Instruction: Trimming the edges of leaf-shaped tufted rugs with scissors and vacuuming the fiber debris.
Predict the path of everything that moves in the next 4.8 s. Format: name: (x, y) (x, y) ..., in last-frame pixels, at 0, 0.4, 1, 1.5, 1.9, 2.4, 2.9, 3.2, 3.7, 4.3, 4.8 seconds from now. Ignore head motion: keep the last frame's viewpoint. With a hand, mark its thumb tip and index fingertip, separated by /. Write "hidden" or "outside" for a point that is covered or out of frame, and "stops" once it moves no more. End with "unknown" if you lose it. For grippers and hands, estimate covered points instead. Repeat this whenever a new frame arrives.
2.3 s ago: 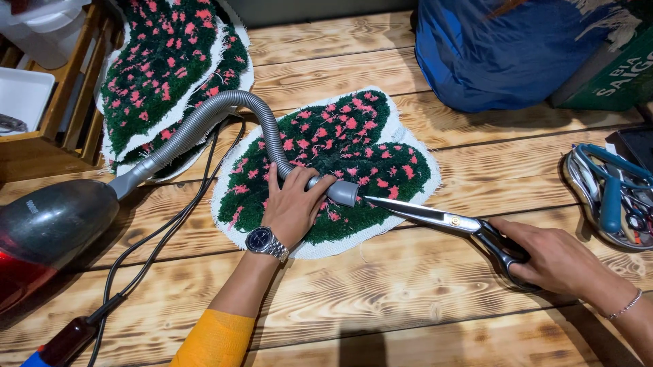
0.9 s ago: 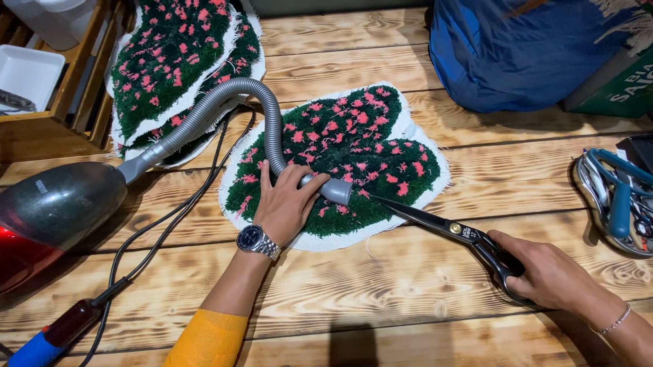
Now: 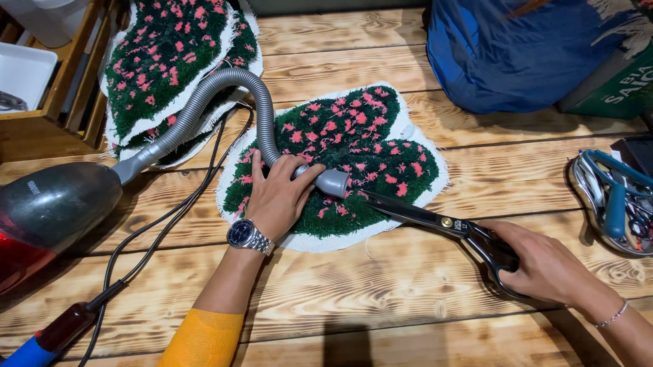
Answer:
large black tailor scissors: (447, 222) (449, 223) (452, 224) (450, 224) (455, 225) (450, 224) (469, 234) (460, 230) (457, 227) (448, 222) (455, 228)
left hand: (311, 188)/(321, 167) (310, 193)/(321, 172) (318, 192)/(330, 171) (325, 188)/(334, 171) (322, 190)/(331, 169) (321, 192)/(331, 171) (323, 190)/(331, 169) (323, 189)/(332, 168) (322, 189)/(330, 168) stops
right hand: (494, 270)/(480, 218) (501, 271)/(482, 220) (505, 275)/(489, 220) (503, 276)/(487, 219) (504, 277)/(490, 220) (502, 274)/(484, 219) (516, 293)/(511, 239) (499, 290)/(501, 236) (497, 284)/(490, 225) (484, 280)/(482, 229) (499, 289)/(495, 232)

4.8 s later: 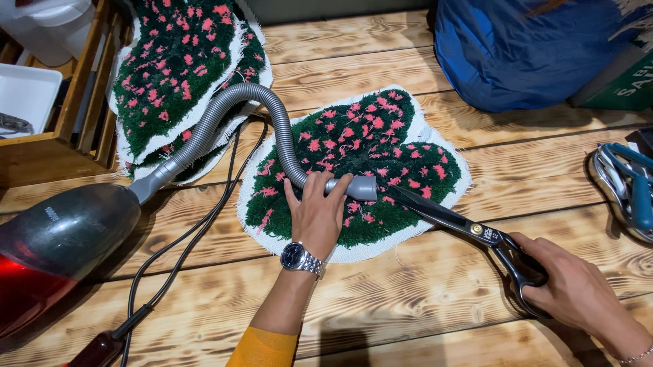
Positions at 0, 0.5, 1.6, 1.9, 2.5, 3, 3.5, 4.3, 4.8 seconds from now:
large black tailor scissors: (476, 229) (487, 228) (477, 220) (484, 220) (482, 220) (477, 216) (492, 237) (482, 228) (496, 224)
grey ribbed vacuum hose: (266, 96) (265, 96) (266, 97) (266, 97) (266, 96) (264, 96) (276, 106) (277, 96) (277, 97)
left hand: (343, 196)/(348, 175) (343, 197)/(349, 176) (343, 197)/(349, 176) (343, 198)/(349, 177) (343, 198)/(349, 176) (343, 198)/(350, 176) (371, 188)/(382, 166) (371, 176)/(379, 154) (371, 177)/(379, 155)
right hand: (527, 290)/(518, 232) (539, 289)/(533, 233) (521, 276)/(519, 229) (537, 281)/(526, 225) (531, 280)/(524, 224) (528, 271)/(517, 216) (526, 294)/(531, 244) (514, 289)/(511, 233) (531, 291)/(530, 233)

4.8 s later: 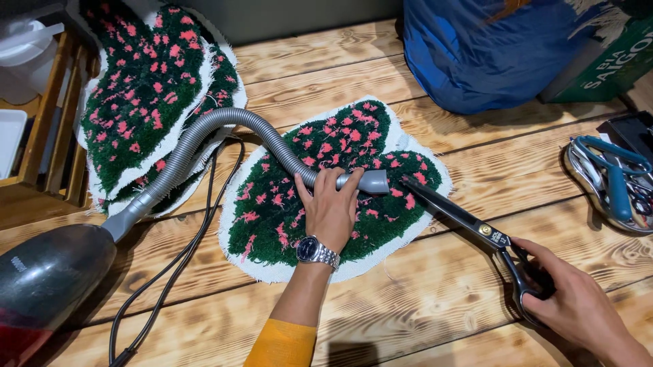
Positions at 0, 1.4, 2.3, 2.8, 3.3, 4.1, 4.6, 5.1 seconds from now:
large black tailor scissors: (485, 230) (471, 222) (471, 224) (462, 216) (452, 214) (448, 213) (456, 216) (446, 213)
grey ribbed vacuum hose: (250, 119) (245, 114) (240, 110) stops
left hand: (354, 193)/(360, 170) (345, 192)/(350, 167) (335, 191)/(339, 167) (325, 187)/(330, 167) (330, 190)/(337, 168) (327, 192)/(336, 169) (321, 191)/(328, 168) (325, 191)/(333, 170)
right hand: (525, 297)/(519, 238) (518, 284)/(501, 230) (517, 281)/(502, 224) (504, 270)/(491, 221) (495, 267)/(478, 216) (496, 262)/(477, 211) (503, 266)/(485, 212) (491, 264)/(476, 214)

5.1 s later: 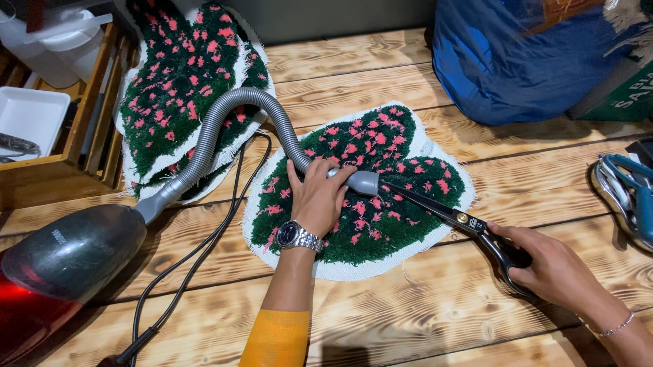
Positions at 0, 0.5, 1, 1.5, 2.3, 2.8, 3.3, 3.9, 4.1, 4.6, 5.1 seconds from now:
large black tailor scissors: (462, 218) (458, 220) (451, 222) (453, 222) (458, 216) (476, 209) (476, 237) (459, 229) stops
grey ribbed vacuum hose: (265, 101) (283, 118) (274, 112) (260, 100) (272, 118) (268, 125) (258, 120) stops
left hand: (344, 189)/(353, 168) (375, 200)/(399, 175) (355, 181)/(379, 165) (334, 171)/(355, 162) (345, 212)/(368, 193) (348, 226)/(369, 197) (317, 224)/(334, 200) (328, 224)/(341, 200) stops
right hand: (505, 272)/(492, 221) (496, 276)/(487, 219) (490, 277)/(482, 227) (492, 277)/(487, 233) (499, 275)/(496, 230) (506, 269)/(513, 223) (526, 295)/(506, 234) (509, 281)/(483, 221) (507, 280)/(480, 224) (503, 276)/(480, 220) (509, 274)/(485, 221)

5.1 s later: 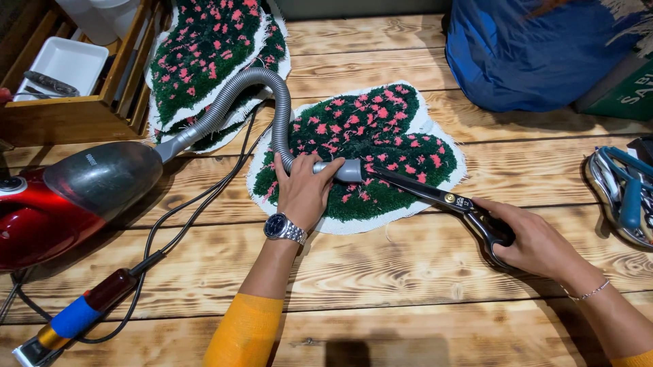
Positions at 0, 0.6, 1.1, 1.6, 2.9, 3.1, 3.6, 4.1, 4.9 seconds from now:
large black tailor scissors: (450, 199) (448, 201) (447, 195) (454, 191) (462, 197) (460, 197) (453, 194) (447, 188) (435, 186)
right hand: (491, 245)/(475, 195) (491, 249)/(471, 199) (486, 244)/(473, 193) (490, 242)/(479, 187) (505, 246)/(490, 195) (502, 246)/(487, 193) (494, 242)/(477, 189) (488, 235)/(471, 182) (478, 230)/(459, 181)

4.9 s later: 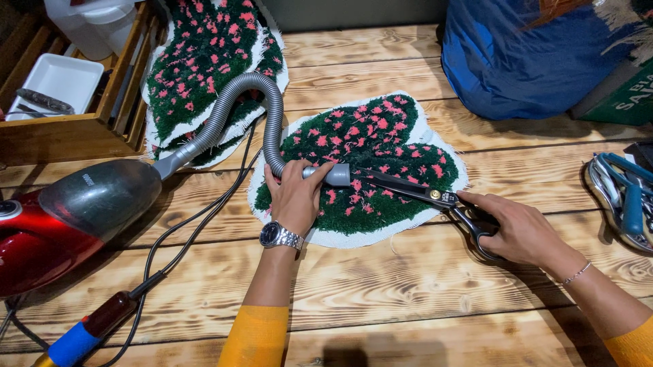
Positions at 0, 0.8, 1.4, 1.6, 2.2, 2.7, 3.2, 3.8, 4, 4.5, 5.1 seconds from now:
large black tailor scissors: (435, 195) (433, 194) (433, 198) (437, 198) (438, 202) (428, 200) (437, 201) (433, 200) (430, 201) (460, 207) (452, 215)
left hand: (317, 187)/(331, 164) (314, 187)/(328, 164) (316, 188)/(330, 167) (313, 188)/(327, 166) (312, 187)/(325, 165) (310, 185)/(324, 165) (312, 186)/(324, 166) (311, 187)/(323, 166) (312, 185)/(323, 166) (314, 189)/(327, 169) (329, 197)/(344, 179)
right hand: (480, 238)/(459, 189) (479, 236)/(461, 194) (480, 238)/(455, 193) (484, 237)/(463, 194) (486, 243)/(459, 197) (476, 239)/(451, 192) (485, 242)/(459, 191) (483, 242)/(455, 190) (480, 242)/(452, 193) (511, 253)/(485, 193) (504, 259)/(479, 205)

